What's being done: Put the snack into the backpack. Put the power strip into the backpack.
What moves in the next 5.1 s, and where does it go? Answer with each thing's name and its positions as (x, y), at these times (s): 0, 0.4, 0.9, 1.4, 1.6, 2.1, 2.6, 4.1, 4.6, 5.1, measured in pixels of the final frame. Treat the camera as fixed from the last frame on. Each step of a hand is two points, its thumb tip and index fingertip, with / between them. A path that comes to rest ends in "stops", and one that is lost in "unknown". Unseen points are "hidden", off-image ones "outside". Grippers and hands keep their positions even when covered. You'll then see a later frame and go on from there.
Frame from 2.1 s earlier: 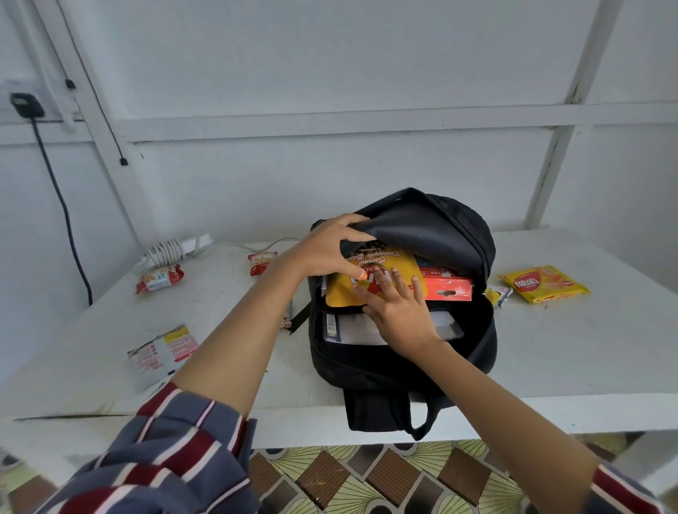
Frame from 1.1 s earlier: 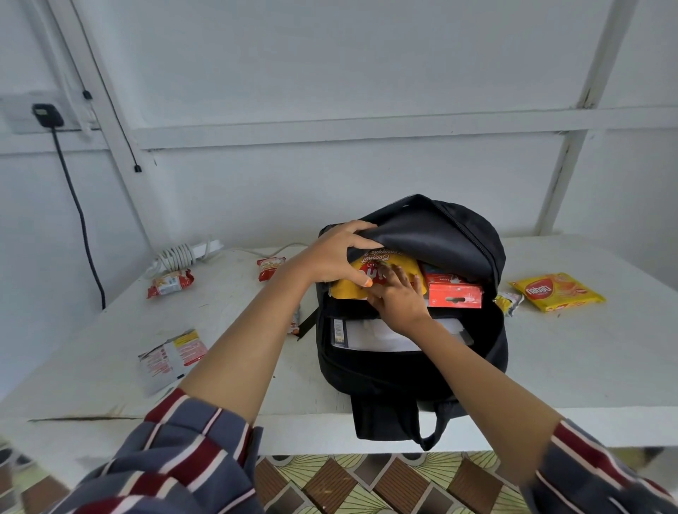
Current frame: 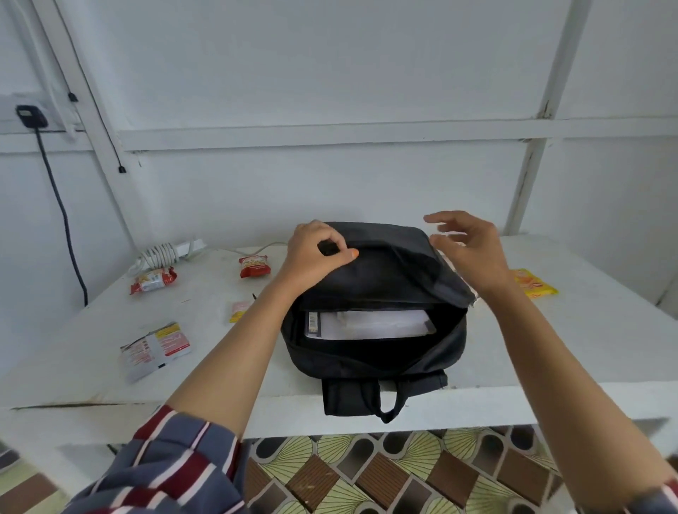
black backpack: (377, 302) (343, 258) stops
white power strip with wound cord: (167, 254) (167, 254) (167, 254) (167, 254) (167, 254) (163, 250) (175, 255) (162, 205) (148, 184) (159, 191)
left hand: (357, 250)/(348, 255) (315, 261)/(313, 252) (215, 254)/(215, 243) (138, 257)/(138, 245) (133, 255)/(132, 241) (154, 251)/(145, 233) (173, 263)/(166, 242) (166, 216)/(160, 183) (158, 195)/(140, 160) (167, 200)/(152, 176)
right hand: (432, 236)/(424, 220) (390, 254)/(380, 241) (274, 244)/(266, 232) (194, 250)/(189, 241) (194, 247)/(189, 240) (195, 238)/(192, 229) (190, 240)/(191, 230) (159, 206)/(159, 190) (197, 214)/(198, 230) (190, 219)/(203, 229)

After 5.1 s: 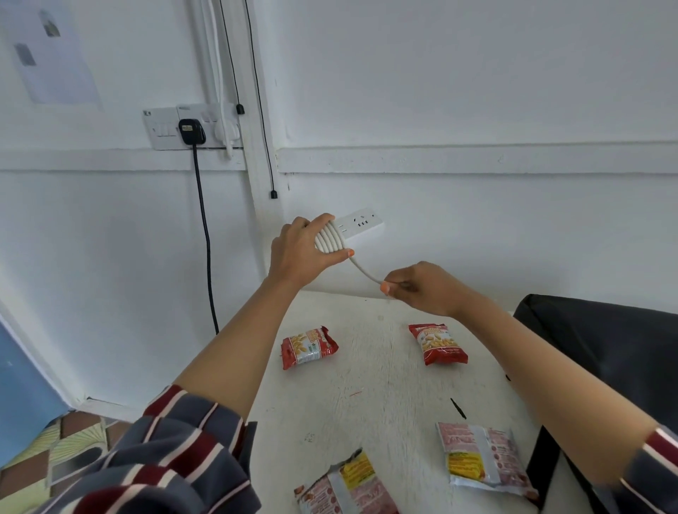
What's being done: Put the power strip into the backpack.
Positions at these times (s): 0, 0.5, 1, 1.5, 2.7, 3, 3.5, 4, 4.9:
white power strip with wound cord: (334, 234) (392, 259) (404, 247) (406, 261) (464, 240) (532, 237) (612, 252) (622, 271) outside
left hand: (348, 251)/(328, 215) (403, 281)/(390, 236) (423, 273)/(404, 222) (424, 280)/(423, 224) (483, 261)/(473, 212) (553, 268)/(543, 214) (664, 280)/(629, 226) outside/(641, 247) outside
right hand: (382, 284)/(391, 295) (416, 238)/(420, 243) (410, 215)/(418, 226) (420, 235)/(414, 247) (491, 263)/(488, 258) (555, 240)/(577, 218) (646, 238)/(653, 235) outside outside

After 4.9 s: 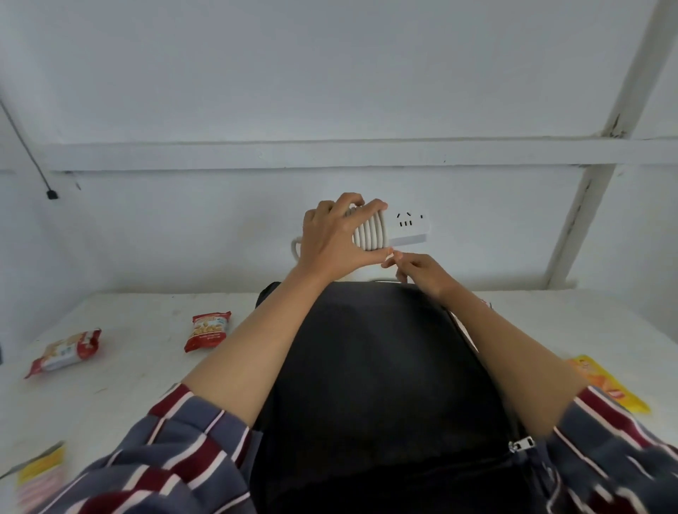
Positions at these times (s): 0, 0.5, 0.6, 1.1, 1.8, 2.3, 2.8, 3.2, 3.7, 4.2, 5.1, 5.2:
white power strip with wound cord: (369, 230) (353, 264) (353, 263) (358, 275) (354, 270) (355, 272) (354, 273) (353, 269) (346, 231) (355, 253) (375, 265) (378, 271)
left hand: (392, 247)/(378, 203) (370, 277)/(360, 240) (370, 275)/(359, 239) (379, 290)/(371, 249) (375, 282)/(358, 243) (379, 290)/(357, 247) (379, 291)/(360, 242) (378, 281)/(359, 238) (374, 241)/(350, 196) (374, 269)/(367, 228) (408, 287)/(380, 234) (403, 293)/(387, 236)
right hand: (395, 251)/(384, 273) (390, 283)/(393, 276) (392, 282)/(394, 277) (387, 287)/(379, 296) (370, 247)/(365, 236) (368, 248)/(368, 238) (366, 243)/(362, 240) (391, 252)/(374, 247) (407, 257)/(403, 273) (384, 261)/(392, 267) (391, 239)/(396, 246) (391, 249)/(403, 246)

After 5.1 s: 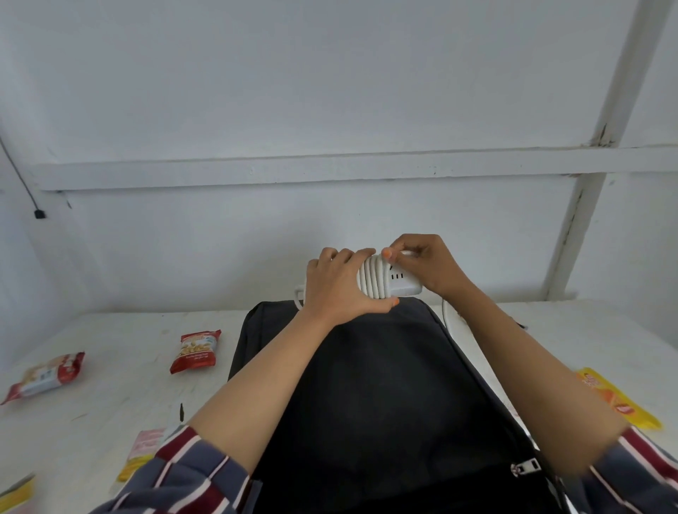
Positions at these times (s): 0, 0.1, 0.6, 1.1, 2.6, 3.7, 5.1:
white power strip with wound cord: (366, 278) (368, 284) (367, 286) (356, 260) (357, 266) (362, 285) (360, 293)
left hand: (399, 299)/(370, 246) (394, 306)/(378, 248) (393, 307)/(388, 255) (384, 273)/(364, 224) (384, 281)/(372, 235) (370, 305)/(382, 254) (359, 326)/(356, 260)
right hand: (380, 250)/(386, 258) (381, 261)/(393, 257) (398, 239)/(390, 270) (412, 275)/(405, 269) (383, 299)/(381, 242) (374, 302)/(376, 277) (386, 317)/(382, 271)

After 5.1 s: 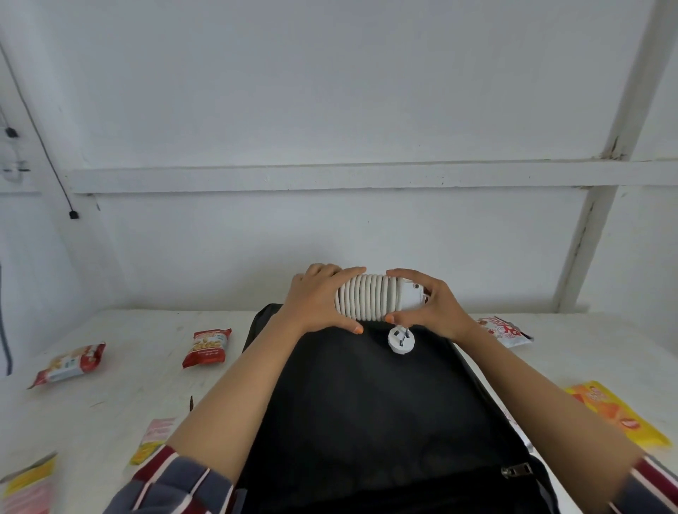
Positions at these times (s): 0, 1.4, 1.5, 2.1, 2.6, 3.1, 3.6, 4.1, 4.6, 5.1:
black backpack: (381, 426) (362, 485) (364, 478) (361, 454) (365, 435) (374, 444) (374, 439) stops
white power strip with wound cord: (364, 297) (431, 474) (452, 489) outside outside (407, 494) (403, 490) (404, 485) (403, 483) (403, 479)
left hand: (362, 328)/(362, 265) outside outside (366, 472)/(372, 440) (348, 491)/(369, 470) (359, 418)/(380, 388) (369, 508)/(386, 412) outside/(386, 412) stops
right hand: (388, 320)/(386, 276) (483, 500)/(487, 442) (508, 513)/(514, 456) outside/(623, 459) outside (448, 503)/(441, 449) (438, 490)/(459, 427) (452, 476)/(444, 449) (448, 476)/(445, 438) (448, 471)/(456, 438)

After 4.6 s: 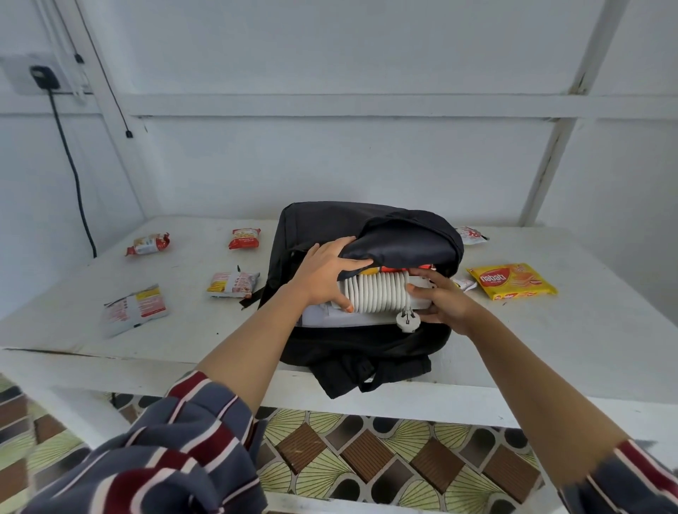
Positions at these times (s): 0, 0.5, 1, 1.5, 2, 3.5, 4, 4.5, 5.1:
left hand: (353, 306)/(369, 256) (353, 305)/(370, 257) (356, 309)/(372, 268) (354, 306)/(372, 270) (354, 305)/(371, 269) (358, 303)/(375, 274) (356, 302)/(373, 273) (356, 302)/(373, 269) (359, 328)/(370, 281)
right hand: (404, 286)/(405, 272) (405, 288)/(414, 279) (409, 283)/(423, 276) (407, 280)/(425, 272) (407, 279)/(417, 271) (410, 282)/(412, 274) (432, 328)/(406, 282) (401, 332)/(405, 275) (385, 325)/(406, 274)

